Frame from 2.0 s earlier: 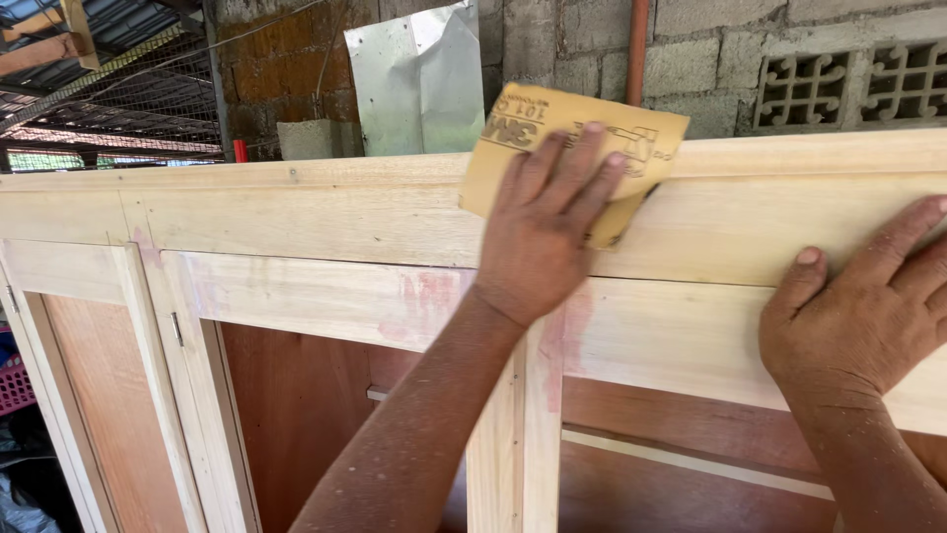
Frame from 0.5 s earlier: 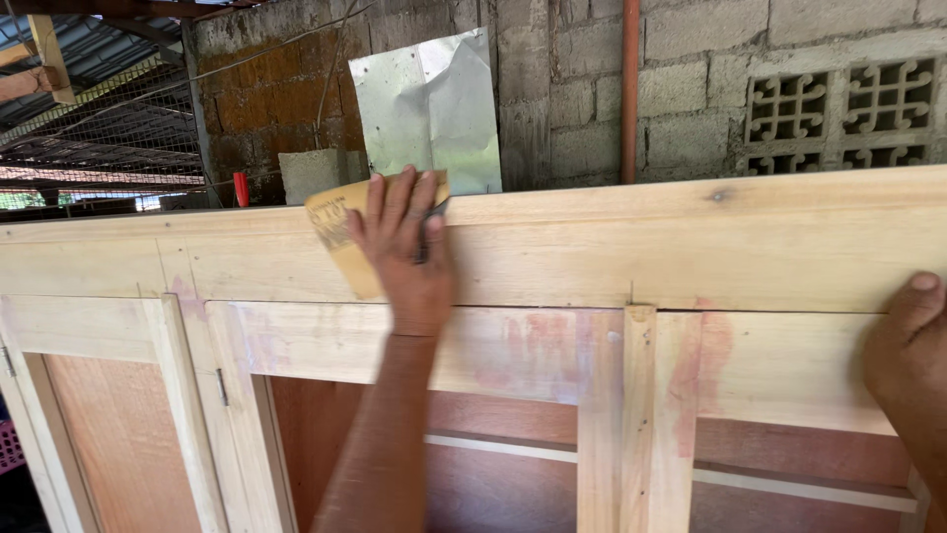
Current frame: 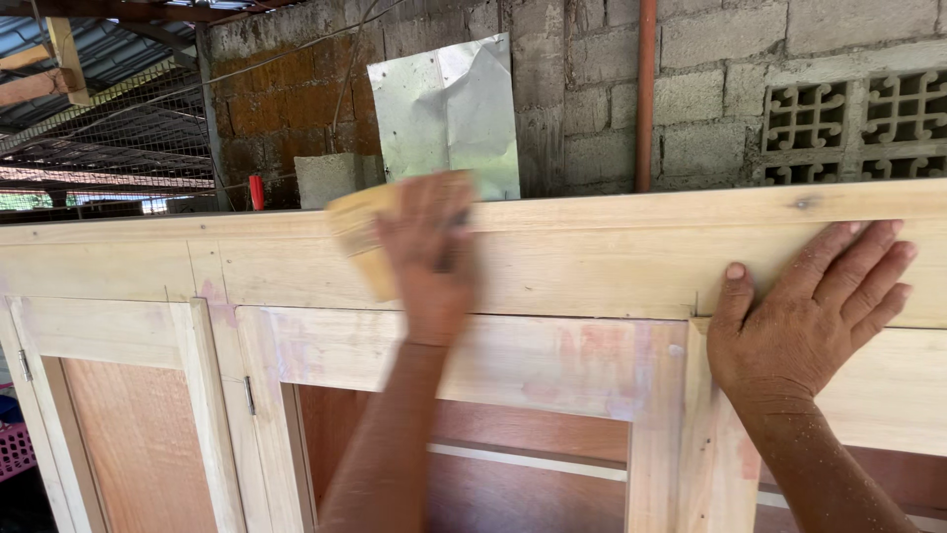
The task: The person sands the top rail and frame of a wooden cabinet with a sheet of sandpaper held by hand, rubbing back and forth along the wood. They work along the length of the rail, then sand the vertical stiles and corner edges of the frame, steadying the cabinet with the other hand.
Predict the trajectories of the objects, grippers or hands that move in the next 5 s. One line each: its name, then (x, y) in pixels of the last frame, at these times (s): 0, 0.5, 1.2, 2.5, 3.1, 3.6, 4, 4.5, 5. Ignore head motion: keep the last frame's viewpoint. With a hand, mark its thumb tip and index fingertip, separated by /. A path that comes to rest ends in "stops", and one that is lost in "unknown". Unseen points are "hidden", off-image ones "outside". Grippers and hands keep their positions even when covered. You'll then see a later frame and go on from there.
yellow sandpaper sheet: (397, 234) (461, 239) (348, 247) (144, 269) (528, 292) (398, 322) (386, 321) (483, 275) (378, 281)
left hand: (466, 226)/(472, 188) (519, 261)/(533, 222) (408, 256)/(413, 220) (199, 257)/(192, 224) (568, 317)/(581, 280) (462, 325)/(463, 281) (434, 326)/(438, 291) (529, 284)/(539, 264) (454, 271)/(468, 253)
right hand: (739, 266)/(857, 222) (688, 279)/(794, 241) (675, 279)/(763, 245) (618, 281)/(641, 289) (663, 279)/(750, 240) (700, 291)/(812, 255) (725, 293)/(842, 250) (735, 286)/(855, 242) (739, 287)/(857, 243)

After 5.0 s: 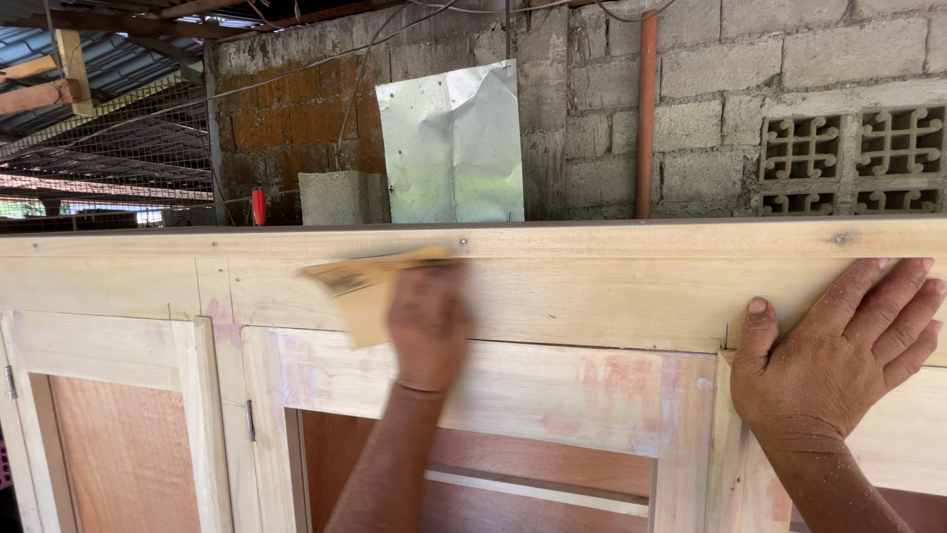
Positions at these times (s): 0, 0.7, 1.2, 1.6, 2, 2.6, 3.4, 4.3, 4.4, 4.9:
yellow sandpaper sheet: (385, 293) (558, 270) (528, 284) (410, 308) (399, 304) (412, 307) (444, 334) (525, 315) (651, 340) (651, 380)
left hand: (463, 283)/(479, 264) (602, 285)/(610, 273) (584, 284)/(586, 273) (475, 299)/(497, 277) (458, 299)/(481, 281) (472, 312)/(499, 282) (514, 323)/(530, 290) (570, 351)/(578, 300) (687, 380)/(701, 330) (670, 399)/(703, 361)
right hand: (760, 303)/(882, 259) (758, 305)/(874, 259) (769, 308)/(887, 262) (779, 321)/(896, 276) (788, 319)/(903, 276) (795, 326)/(912, 281) (819, 328)/(943, 283) (838, 337)/outside (838, 332)/outside (853, 330)/outside

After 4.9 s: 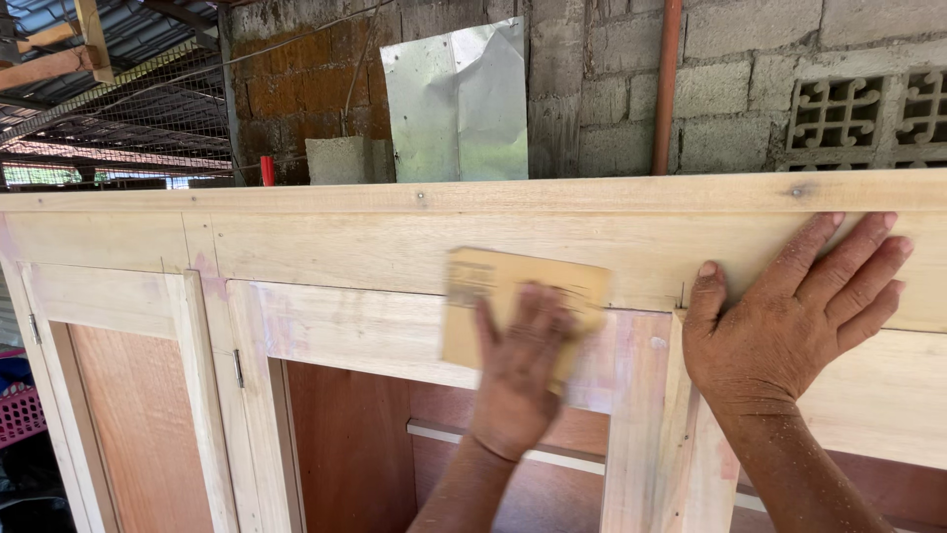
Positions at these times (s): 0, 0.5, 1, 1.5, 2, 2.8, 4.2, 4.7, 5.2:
yellow sandpaper sheet: (522, 315) (434, 283) (407, 246) (400, 245) (408, 267) (378, 254) (427, 273) (372, 256) (461, 280)
left hand: (542, 335)/(568, 297) (487, 291)/(500, 272) (462, 280)/(478, 256) (447, 284)/(463, 254) (458, 294)/(472, 273) (461, 279)/(474, 252) (477, 293)/(493, 269) (462, 279)/(475, 256) (511, 303)/(522, 277)
right hand: (713, 270)/(836, 219) (715, 269)/(842, 223) (686, 260)/(806, 209) (668, 259)/(785, 209) (680, 260)/(800, 210) (707, 260)/(846, 203) (715, 264)/(855, 208) stops

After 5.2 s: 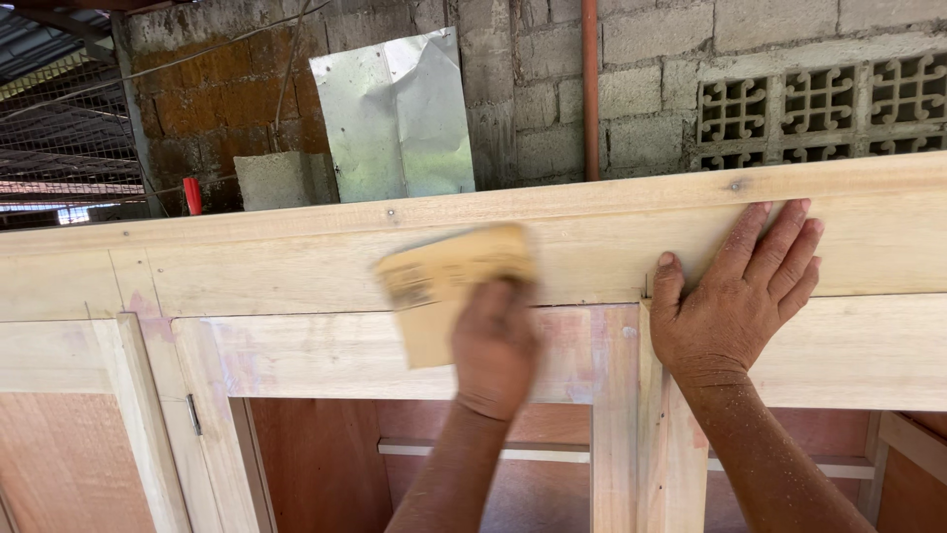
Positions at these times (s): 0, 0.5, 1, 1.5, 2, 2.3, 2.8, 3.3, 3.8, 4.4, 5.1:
yellow sandpaper sheet: (456, 292) (408, 298) (346, 308) (259, 310) (203, 318) (164, 320) (147, 322) (150, 318) (143, 325) (143, 322) (148, 318)
left hand: (502, 308)/(511, 283) (460, 289)/(469, 263) (399, 269)/(398, 245) (320, 272)/(317, 257) (266, 281)/(263, 266) (226, 285)/(221, 272) (206, 296)/(195, 278) (209, 294)/(200, 276) (202, 298)/(194, 281) (204, 296)/(197, 280) (212, 289)/(207, 275)
right hand: (671, 256)/(767, 204) (671, 260)/(767, 208) (670, 261)/(766, 210) (652, 264)/(740, 213) (369, 256)/(370, 250) (313, 251)/(322, 250) (305, 251)/(305, 256) (295, 247)/(303, 266) (292, 254)/(306, 270) (310, 256)/(323, 266) (372, 288)/(376, 277)

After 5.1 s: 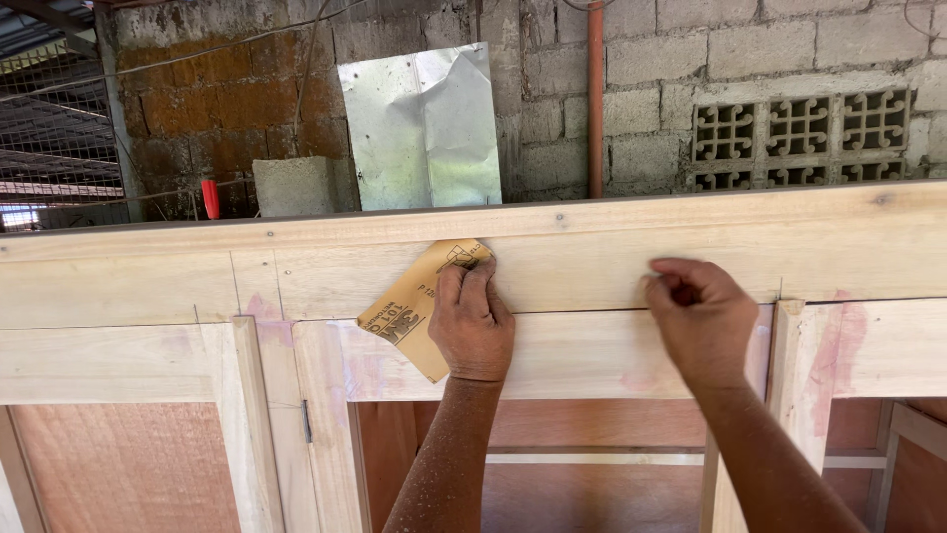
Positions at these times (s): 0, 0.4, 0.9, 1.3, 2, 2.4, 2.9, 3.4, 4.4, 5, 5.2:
yellow sandpaper sheet: (426, 305) (445, 302) (453, 303) (455, 306) (460, 306) (473, 299) (606, 295) (613, 305) (395, 319) (457, 313) (695, 315)
left hand: (487, 277)/(490, 262) (506, 273)/(509, 259) (511, 276)/(515, 260) (513, 277)/(517, 261) (519, 274)/(521, 262) (529, 281)/(524, 255) (649, 292)/(659, 262) (656, 309)/(661, 292) (451, 292)/(439, 254) (508, 289)/(496, 250) (713, 337)/(726, 277)
right hand: (649, 276)/(652, 266) (654, 293)/(653, 282) (659, 293)/(665, 285) (655, 289)/(662, 294) (683, 270)/(696, 276) (805, 256)/(808, 261) (845, 261)/(871, 234) (832, 265)/(864, 241) (808, 260)/(850, 226) (857, 258)/(862, 224) (884, 266)/(864, 232)

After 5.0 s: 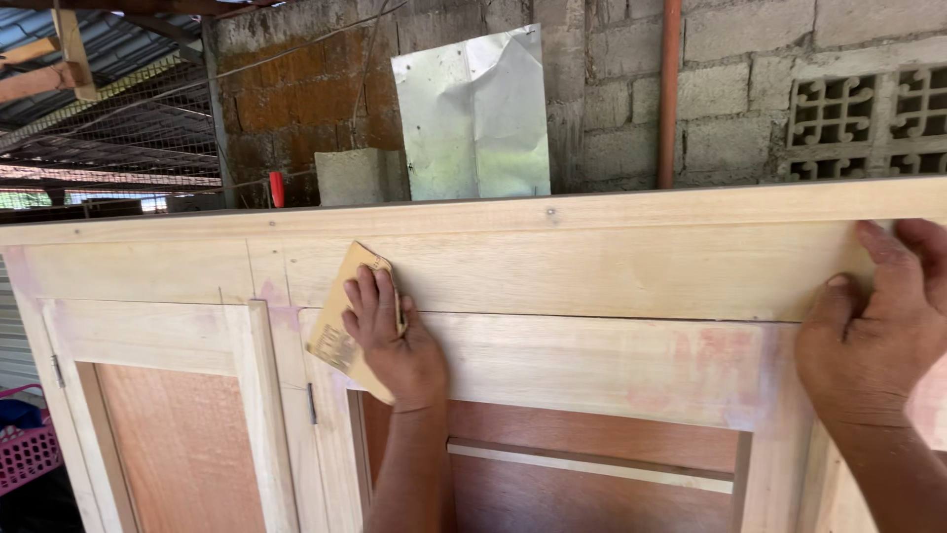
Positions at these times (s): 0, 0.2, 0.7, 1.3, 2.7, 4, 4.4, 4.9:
yellow sandpaper sheet: (358, 323) (639, 342) (515, 350) (756, 348) (861, 433) (926, 348) outside outside
left hand: (425, 298)/(407, 255) (663, 370)/(678, 298) (582, 334)/(562, 291) (819, 369)/(822, 300) (929, 470)/outside outside outside outside
right hand: (860, 283)/(865, 237) (903, 297)/(871, 248) outside outside outside outside outside outside

